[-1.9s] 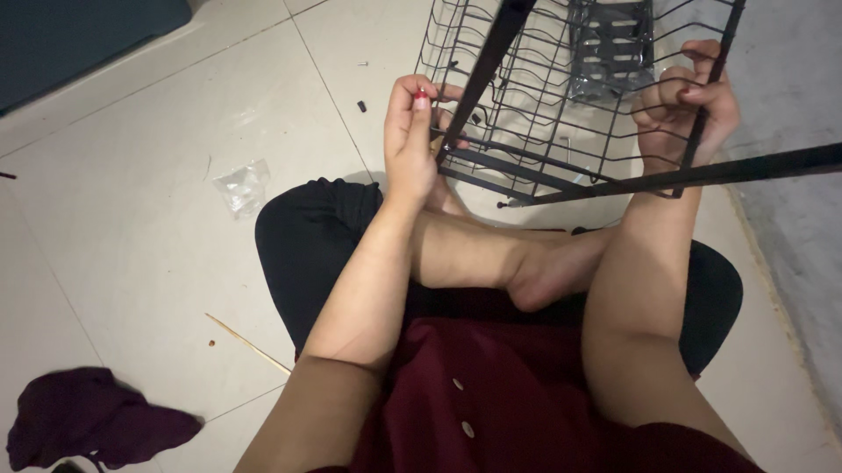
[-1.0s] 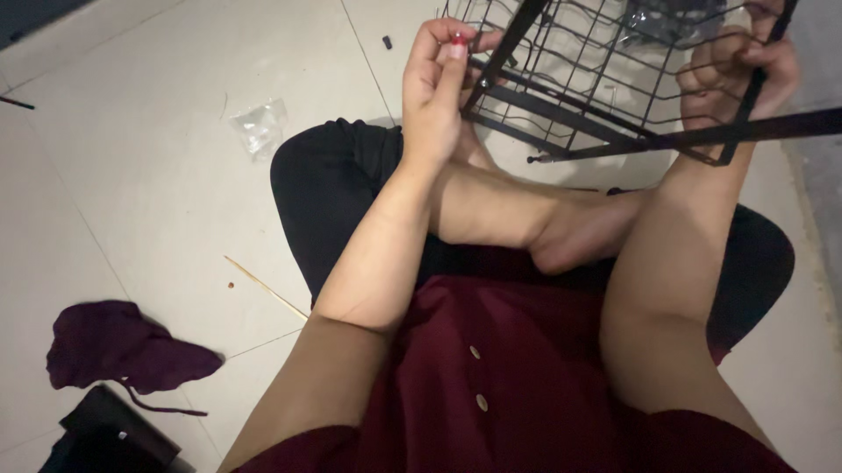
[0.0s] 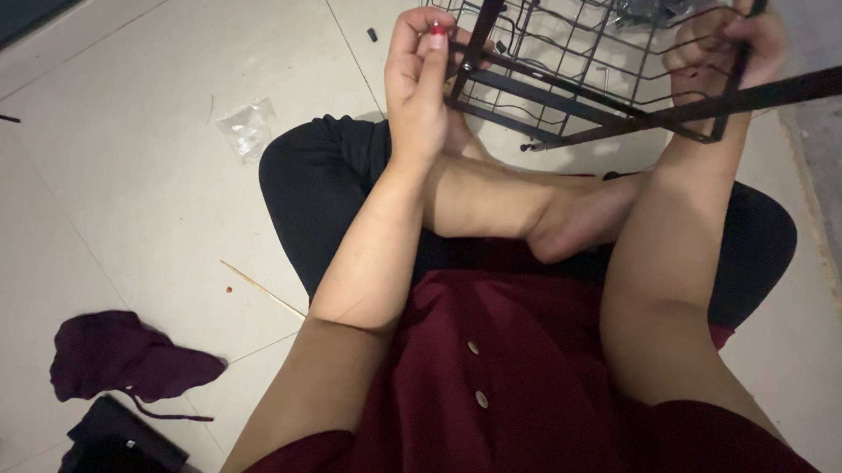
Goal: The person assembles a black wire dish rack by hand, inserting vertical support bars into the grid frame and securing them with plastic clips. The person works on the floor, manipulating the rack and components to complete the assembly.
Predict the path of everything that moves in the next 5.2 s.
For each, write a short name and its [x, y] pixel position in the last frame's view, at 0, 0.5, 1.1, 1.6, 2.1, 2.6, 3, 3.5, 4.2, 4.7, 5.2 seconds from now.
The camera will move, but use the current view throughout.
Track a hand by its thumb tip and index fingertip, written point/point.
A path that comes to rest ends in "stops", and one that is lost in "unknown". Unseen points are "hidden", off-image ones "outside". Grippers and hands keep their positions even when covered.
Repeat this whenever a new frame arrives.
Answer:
black wire dish rack: [599, 55] [556, 55] [534, 35] [548, 50] [542, 52] [553, 52] [542, 42] [539, 26] [535, 35] [538, 29] [523, 26]
small silver nut: [437, 24] [445, 20] [454, 15] [457, 20] [490, 39] [480, 28] [498, 36] [516, 79] [524, 77] hidden hidden
left hand: [439, 32]/[450, 19] [446, 34]/[456, 22] [459, 26]/[469, 10] [461, 28]/[472, 19] [490, 47]/[502, 42] [480, 42]/[493, 36] [498, 50]/[505, 36] [511, 86]/[507, 74] [516, 83]/[517, 71] [516, 70]/[516, 63] [627, 160]/[634, 145]
right hand: [732, 23]/[737, 42] [643, 40]/[632, 28] [494, 103]/[482, 102] [513, 69]/[478, 65] [544, 82]/[524, 83] [533, 77]/[516, 75] [584, 41]/[580, 40] [549, 58]/[537, 49] [538, 56]/[531, 62] [554, 7]/[562, 14] [691, 116]/[678, 126]

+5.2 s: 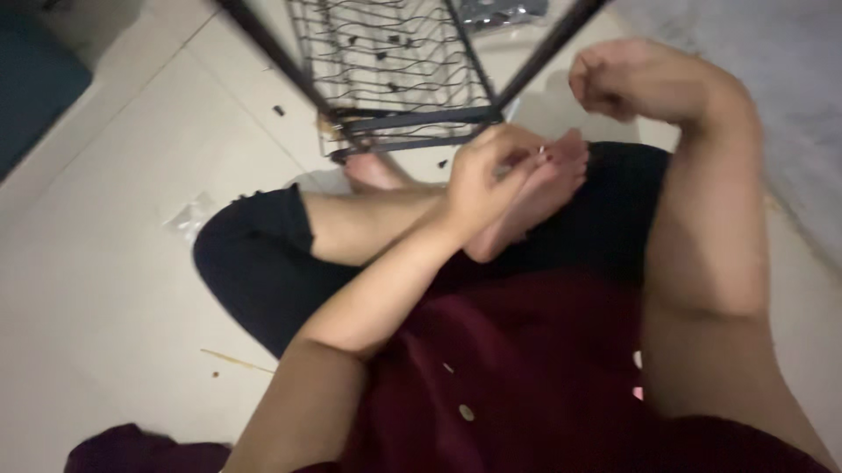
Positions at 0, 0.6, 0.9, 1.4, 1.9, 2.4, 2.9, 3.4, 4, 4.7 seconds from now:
black wire dish rack: [392, 63] [392, 63] [392, 63] [392, 63] [392, 63] [417, 64] [361, 61] [364, 62] [375, 68] [379, 63]
small flat metal wrench: [514, 108] [514, 108] [514, 108] [516, 112] [610, 60] [432, 76] [378, 110] [377, 98] [367, 104] hidden
left hand: [538, 157]/[539, 143] [540, 111]/[537, 108] [538, 103]/[534, 98] [528, 111]/[516, 92] [534, 219]/[546, 188] [386, 139]/[355, 89] [394, 155]/[355, 82] [400, 154]/[375, 107] [401, 153]/[377, 98] [403, 147]/[384, 90]
right hand: [596, 96]/[588, 107] [546, 107]/[540, 104] [543, 109]/[540, 99] [531, 120]/[533, 117] [638, 72]/[642, 72] [463, 75]/[465, 66] [411, 87]/[414, 96] [413, 68]/[429, 85] [389, 84]/[404, 91] [593, 167]/[600, 157]

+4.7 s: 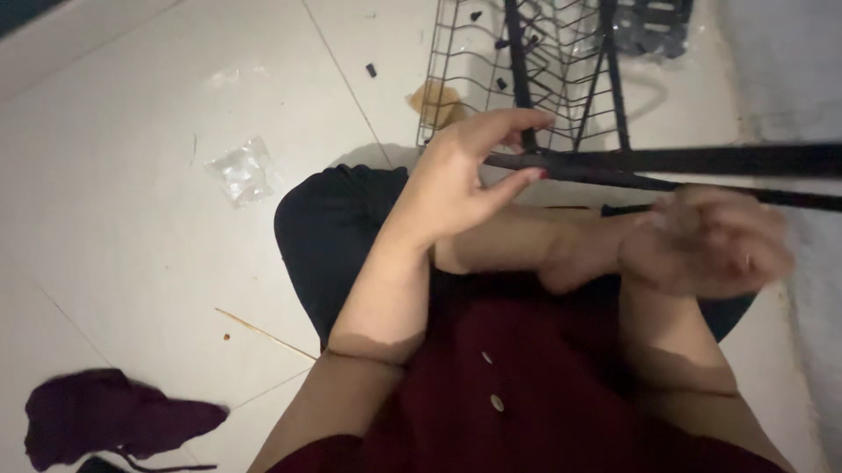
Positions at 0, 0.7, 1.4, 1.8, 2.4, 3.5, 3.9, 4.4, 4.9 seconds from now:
black wire dish rack: [526, 72] [521, 37] outside outside [551, 44] [575, 104] [573, 105] [581, 106] [607, 97]
left hand: [541, 175]/[549, 113] [459, 75]/[417, 45] outside outside outside [284, 127]/[314, 48] [325, 150]/[291, 41] [334, 152]/[312, 31] [435, 208]/[381, 40]
right hand: [713, 240]/[718, 232] [581, 40]/[566, 67] outside/[615, 20] [600, 40]/[597, 49] [648, 135]/[637, 143] [746, 200]/[733, 193] [747, 215]/[736, 208] [751, 226]/[740, 217] [780, 214]/[767, 209]

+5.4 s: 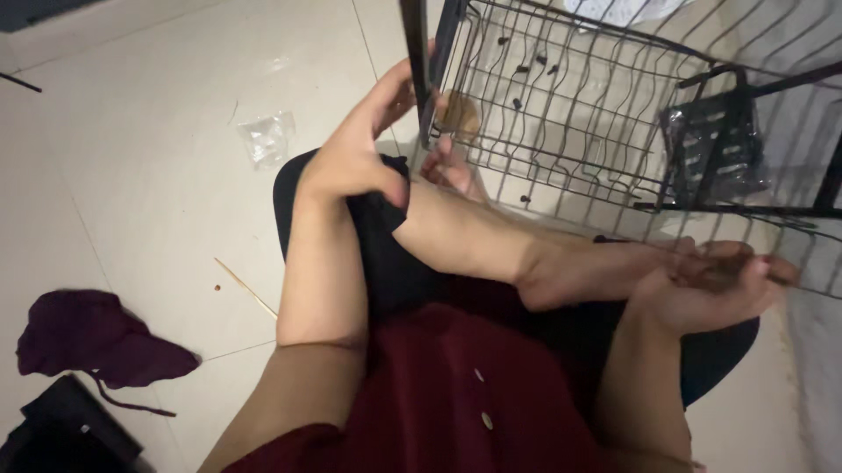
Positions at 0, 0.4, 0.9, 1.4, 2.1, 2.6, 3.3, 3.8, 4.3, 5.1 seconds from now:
black wire dish rack: [599, 118] [624, 95] [607, 46] [610, 29] [616, 29] [622, 23] [619, 20] [601, 35] [601, 24] [584, 5]
left hand: [399, 179]/[424, 47] outside outside outside outside outside outside outside outside outside
right hand: [754, 265]/[759, 259] [717, 214]/[716, 204] [656, 175]/[651, 174] [684, 144]/[660, 150] outside outside outside outside outside outside

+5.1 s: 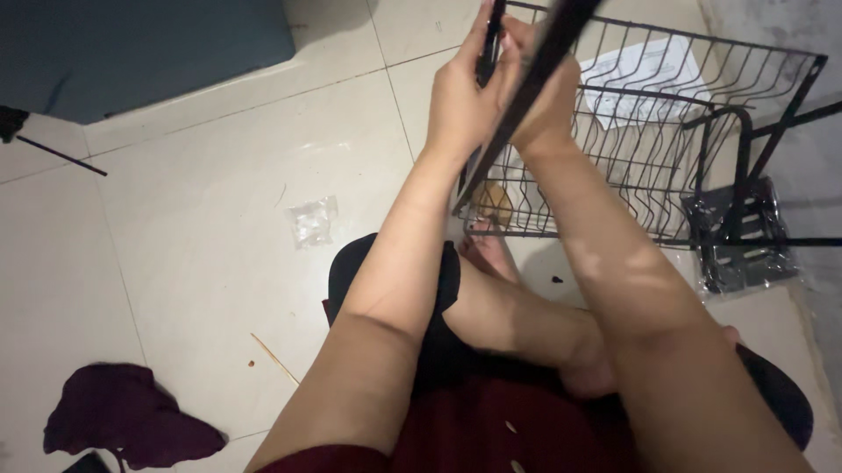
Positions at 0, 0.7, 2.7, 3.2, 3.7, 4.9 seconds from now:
black wire dish rack: [625, 138] [634, 136] [612, 165] [611, 175] [625, 168] [633, 177]
left hand: [511, 49]/[489, 0] [511, 67]/outside [504, 119]/[504, 31] [502, 130]/[506, 35] [511, 133]/[517, 26] [506, 131]/[533, 9]
right hand: [508, 40]/[506, 22] [518, 64]/[521, 59] unknown

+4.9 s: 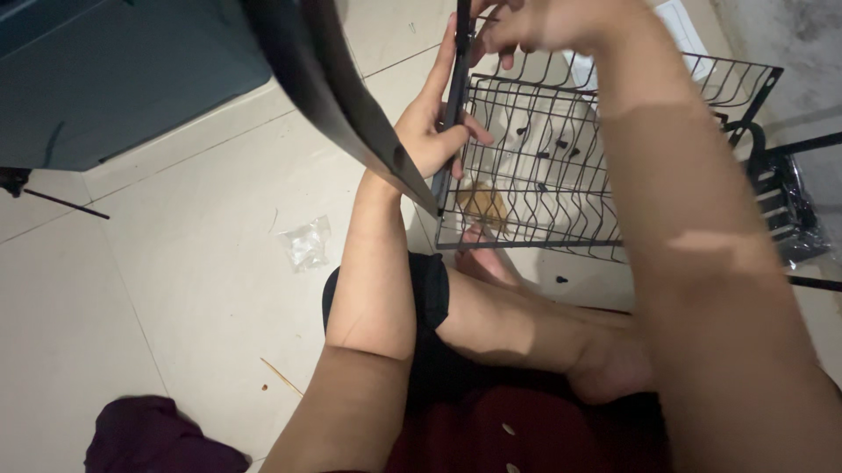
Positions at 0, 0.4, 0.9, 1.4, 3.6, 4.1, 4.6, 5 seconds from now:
black wire dish rack: [589, 158] [581, 164] [579, 160] [579, 156] [601, 158] [601, 160] [595, 156] [606, 148]
left hand: [456, 136]/[447, 14] [458, 149]/[445, 30] [460, 144]/[446, 33] [463, 143]/[447, 34] [481, 133]/[463, 23] [478, 132]/[459, 27] [476, 134]/[457, 30] [476, 117]/[455, 20]
right hand: [489, 37]/[469, 21] [454, 24]/[461, 56] [442, 29]/[456, 52] [449, 32]/[461, 54] outside/[489, 23] unknown

